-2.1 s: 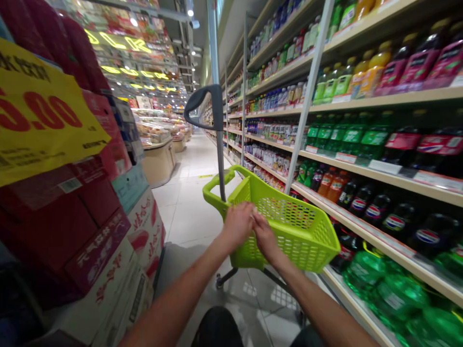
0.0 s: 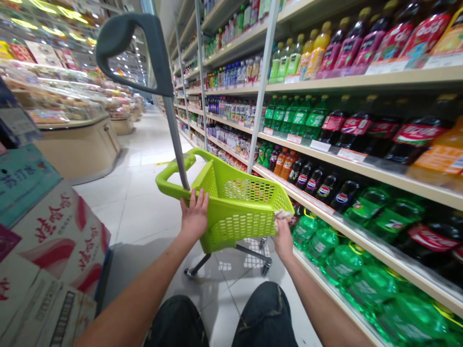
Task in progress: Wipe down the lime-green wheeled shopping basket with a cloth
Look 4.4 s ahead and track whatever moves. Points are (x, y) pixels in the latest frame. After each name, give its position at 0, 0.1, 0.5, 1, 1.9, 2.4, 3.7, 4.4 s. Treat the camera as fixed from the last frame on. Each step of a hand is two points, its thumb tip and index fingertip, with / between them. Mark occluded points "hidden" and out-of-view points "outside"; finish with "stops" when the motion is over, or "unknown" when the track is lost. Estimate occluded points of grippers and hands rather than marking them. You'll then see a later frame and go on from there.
white patterned cloth: (282, 216) (266, 232) (261, 222) (244, 227) (218, 224) (191, 221) (261, 206) (294, 210)
left hand: (203, 214)/(208, 194) (203, 215)/(208, 194) (203, 214)/(209, 194) (204, 215)/(210, 197) (197, 220)/(204, 199) (167, 210)/(174, 186) (196, 212)/(203, 194) (198, 215)/(204, 194)
right hand: (277, 229)/(275, 220) (271, 238)/(267, 229) (259, 234)/(252, 223) (246, 238)/(236, 229) (225, 232)/(214, 225) (199, 235)/(189, 229) (261, 213)/(256, 203) (293, 217)/(290, 207)

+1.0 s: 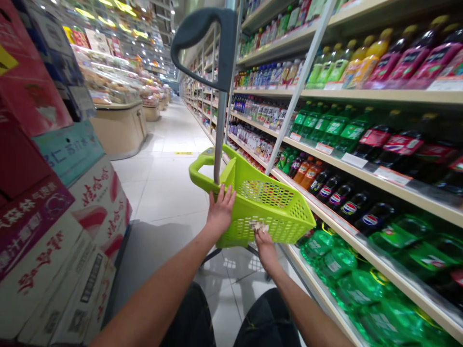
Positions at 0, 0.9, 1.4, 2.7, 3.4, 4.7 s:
white patterned cloth: (260, 228) (237, 220) (212, 213) (281, 211) (316, 222) (283, 241)
left hand: (228, 209)/(235, 192) (222, 212)/(230, 193) (196, 197)/(205, 176) (221, 205)/(230, 188) (223, 208)/(230, 189) (224, 210)/(230, 190)
right hand: (262, 240)/(253, 228) (243, 229)/(233, 220) (218, 227)/(209, 219) (281, 218)/(276, 207) (314, 228)/(311, 217) (282, 248)/(275, 238)

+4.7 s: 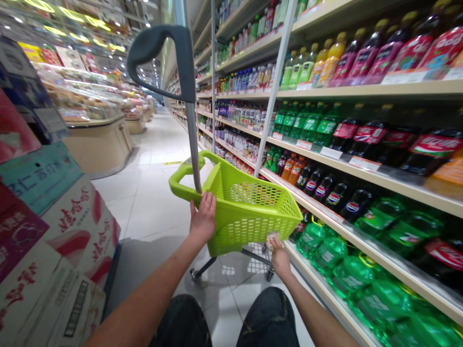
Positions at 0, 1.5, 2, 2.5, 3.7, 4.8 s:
white patterned cloth: (273, 239) (219, 237) (212, 195) (201, 229) (278, 216) (221, 171)
left hand: (210, 217)/(214, 196) (217, 242)/(217, 233) (190, 211)/(191, 202) (170, 205)/(177, 184) (204, 216)/(208, 194) (184, 196)/(185, 183)
right hand: (273, 247)/(266, 238) (221, 239)/(220, 234) (212, 204)/(214, 187) (203, 230)/(198, 230) (282, 230)/(274, 219) (227, 179)/(216, 165)

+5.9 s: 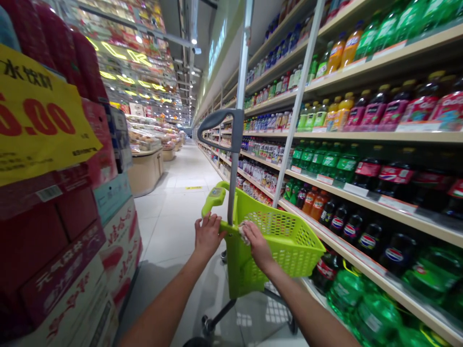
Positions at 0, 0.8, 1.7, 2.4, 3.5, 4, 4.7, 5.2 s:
lime-green wheeled shopping basket: (262, 241) (261, 227) (261, 229) (259, 228) (260, 226) stops
white patterned cloth: (245, 231) (248, 231) (291, 237) (259, 221) (261, 223) (278, 229) (245, 215) (244, 212)
left hand: (222, 229)/(222, 219) (240, 238)/(238, 227) (248, 227)/(244, 213) (247, 234)/(247, 218) (253, 227)/(257, 218) (274, 229)/(279, 223) (243, 216)/(245, 209) (244, 214)/(245, 208)
right hand: (252, 238)/(243, 228) (252, 240)/(242, 226) (296, 243)/(285, 230) (259, 233)/(249, 218) (286, 229)/(281, 222) (286, 229)/(281, 224) (288, 230)/(285, 218) (286, 230)/(286, 216)

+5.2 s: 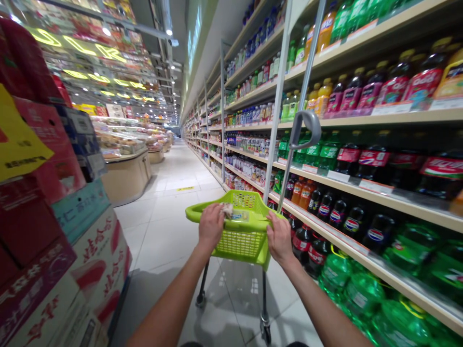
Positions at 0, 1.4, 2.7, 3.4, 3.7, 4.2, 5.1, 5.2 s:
white patterned cloth: (226, 211) (222, 219) (256, 222) (242, 222) (256, 225) (239, 221) (242, 221) (267, 224)
left hand: (226, 213)/(228, 207) (214, 225)/(221, 216) (251, 222)/(255, 216) (233, 226)/(239, 216) (248, 230)/(256, 222) (229, 226)/(238, 218) (227, 234)/(227, 214) (230, 233)/(228, 215)
right hand: (270, 226)/(268, 211) (271, 230)/(266, 217) (273, 230)/(270, 217) (274, 231)/(271, 217) (273, 229)/(270, 216) (273, 229)/(270, 217) (246, 230)/(240, 223) (271, 230)/(264, 223)

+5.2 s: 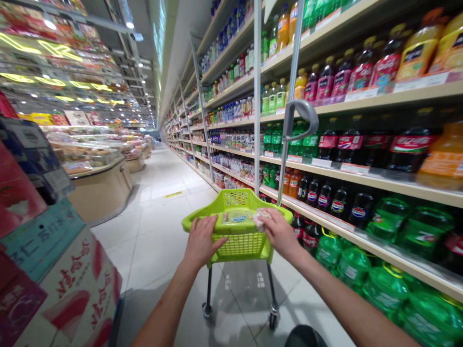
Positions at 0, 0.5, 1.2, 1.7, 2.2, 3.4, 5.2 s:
white patterned cloth: (261, 220) (263, 221) (242, 223) (243, 223) (238, 223) (237, 222) (246, 218)
right hand: (265, 225)/(257, 220) (272, 227)/(263, 219) (250, 230)/(241, 222) (248, 229)/(238, 220) (240, 231)/(230, 223) (247, 227)/(238, 219) (251, 221)/(245, 213)

